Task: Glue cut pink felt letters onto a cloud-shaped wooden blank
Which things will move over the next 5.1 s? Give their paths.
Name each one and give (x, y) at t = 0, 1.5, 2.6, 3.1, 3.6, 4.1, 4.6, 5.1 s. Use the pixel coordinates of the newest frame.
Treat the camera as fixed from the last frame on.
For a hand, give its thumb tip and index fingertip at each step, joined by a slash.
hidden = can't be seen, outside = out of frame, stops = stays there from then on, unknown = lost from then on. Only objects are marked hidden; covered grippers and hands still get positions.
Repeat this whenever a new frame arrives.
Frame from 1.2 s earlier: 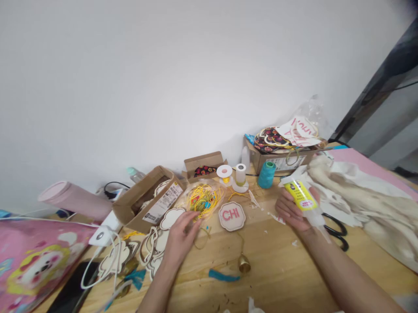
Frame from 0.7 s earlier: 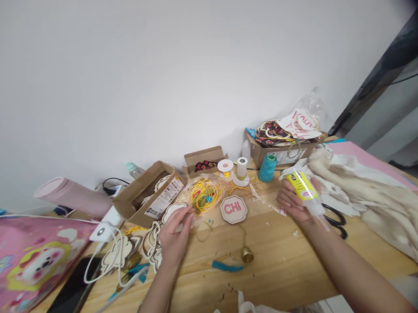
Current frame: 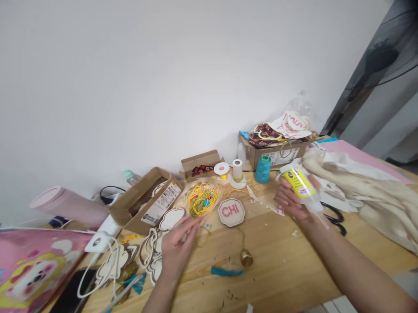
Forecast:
glue bottle with yellow label: (302, 187) (300, 188) (300, 187) (302, 186) (298, 187) (295, 188) (295, 188) (291, 189)
left hand: (195, 227)/(200, 221) (207, 230)/(205, 232) (193, 193)/(194, 199) (195, 192)/(197, 195) (198, 191)/(200, 195) (229, 205)/(232, 206) (222, 218)/(222, 217) (199, 217)/(198, 229)
right hand: (309, 174)/(293, 186) (306, 176)/(292, 188) (305, 175)/(292, 185) (309, 173)/(293, 185) (306, 174)/(290, 186) (302, 177)/(287, 186) (303, 177)/(287, 187) (299, 178)/(284, 188)

